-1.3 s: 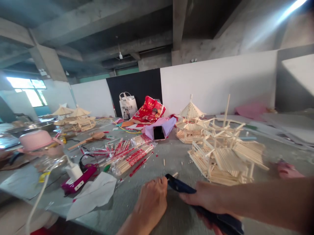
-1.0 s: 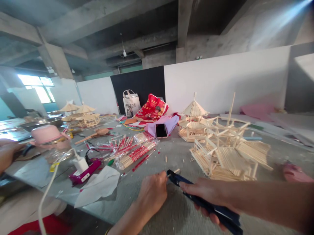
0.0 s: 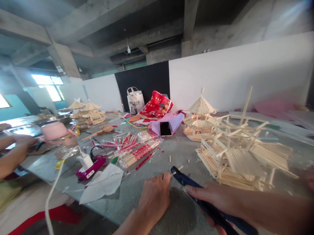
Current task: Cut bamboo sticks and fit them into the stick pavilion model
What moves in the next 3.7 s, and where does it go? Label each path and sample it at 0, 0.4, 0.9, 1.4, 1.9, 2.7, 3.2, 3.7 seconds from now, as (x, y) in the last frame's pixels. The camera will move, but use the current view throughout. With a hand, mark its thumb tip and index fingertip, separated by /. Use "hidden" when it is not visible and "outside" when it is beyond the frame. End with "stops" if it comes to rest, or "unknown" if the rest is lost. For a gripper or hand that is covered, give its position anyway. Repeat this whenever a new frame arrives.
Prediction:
dark blue long-handled cutters: (205, 200) (205, 197) (203, 197) (203, 196) (201, 195) (203, 195) (202, 194) (202, 198)
left hand: (167, 181)/(169, 185) (166, 182)/(169, 185) (168, 178)/(168, 184) (167, 177)/(168, 183) (166, 176)/(167, 182) (164, 178)/(167, 182) (165, 178)/(166, 183) (168, 175)/(168, 182)

